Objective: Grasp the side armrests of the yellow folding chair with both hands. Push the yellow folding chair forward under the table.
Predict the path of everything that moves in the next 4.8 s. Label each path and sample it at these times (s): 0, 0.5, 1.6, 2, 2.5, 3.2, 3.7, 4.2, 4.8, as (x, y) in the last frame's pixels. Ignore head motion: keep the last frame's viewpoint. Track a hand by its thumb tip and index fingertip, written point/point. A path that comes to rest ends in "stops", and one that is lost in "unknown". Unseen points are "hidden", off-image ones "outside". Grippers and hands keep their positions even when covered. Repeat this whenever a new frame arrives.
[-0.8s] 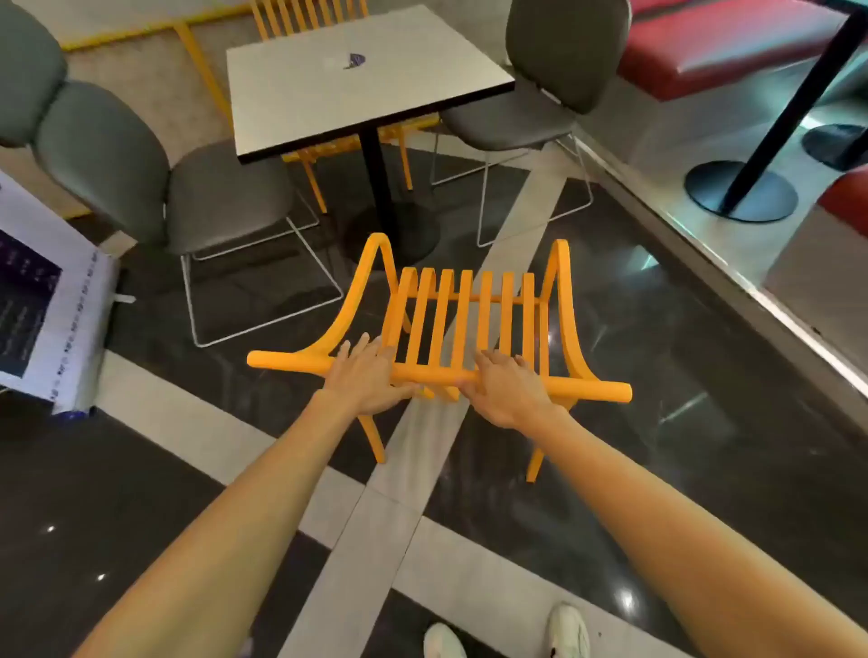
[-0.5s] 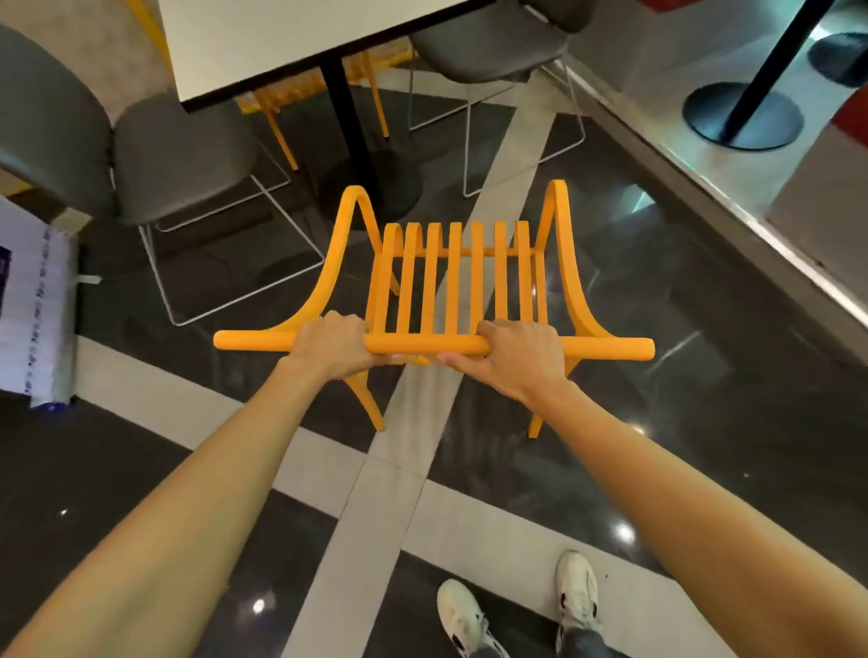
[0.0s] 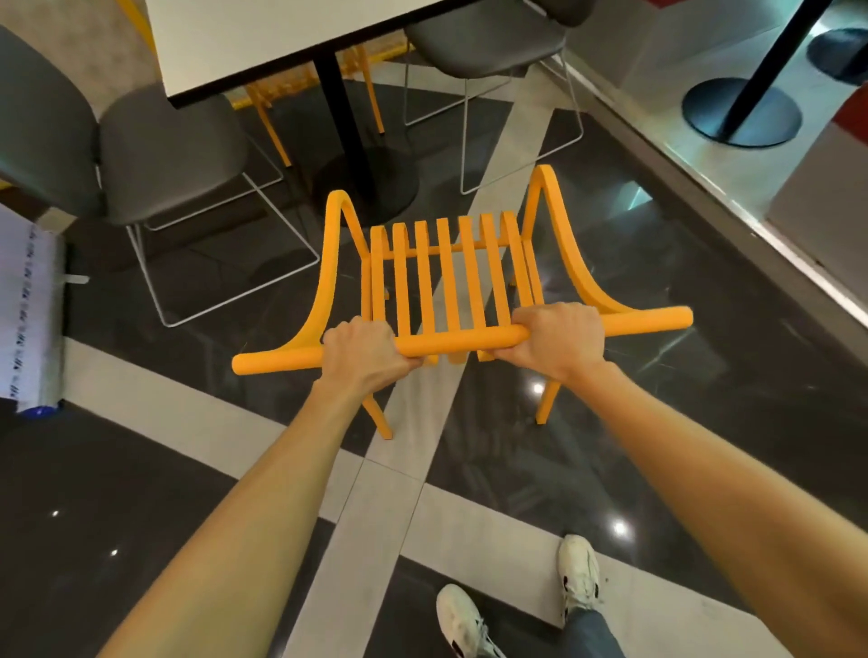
yellow slatted armchair: (448, 296) (457, 256) (412, 149) (398, 128) (401, 95) (398, 75) (391, 76) (384, 73) (377, 69)
left hand: (429, 351)/(382, 363) (458, 309)/(416, 325) (414, 187)/(381, 188) (406, 157)/(376, 158) (397, 124)/(366, 129) (393, 104)/(364, 119) (393, 110)/(365, 109) (402, 99)/(375, 104) (370, 99)/(339, 115)
right hand: (485, 348)/(525, 343) (512, 293)/(541, 285) (457, 162)/(481, 156) (446, 133)/(467, 129) (434, 104)/(454, 99) (430, 87)/(449, 82) (428, 88)/(445, 80) (434, 77)/(454, 70) (404, 80)/(421, 74)

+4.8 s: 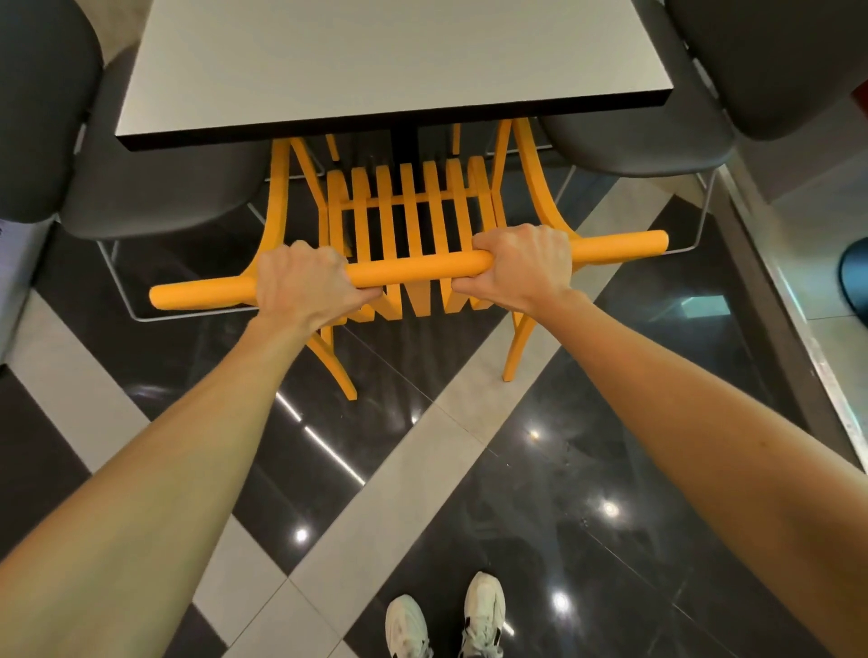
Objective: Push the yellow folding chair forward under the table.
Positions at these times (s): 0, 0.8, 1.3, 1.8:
yellow slatted armchair: (412, 241) (400, 220) (395, 219) (382, 209)
left hand: (384, 284)/(331, 287) (359, 256)/(308, 255) (357, 258)/(311, 254) (360, 263)/(308, 262)
right hand: (450, 276)/(483, 273) (424, 248)/(456, 249) (427, 250)/(458, 252) (418, 252)/(458, 254)

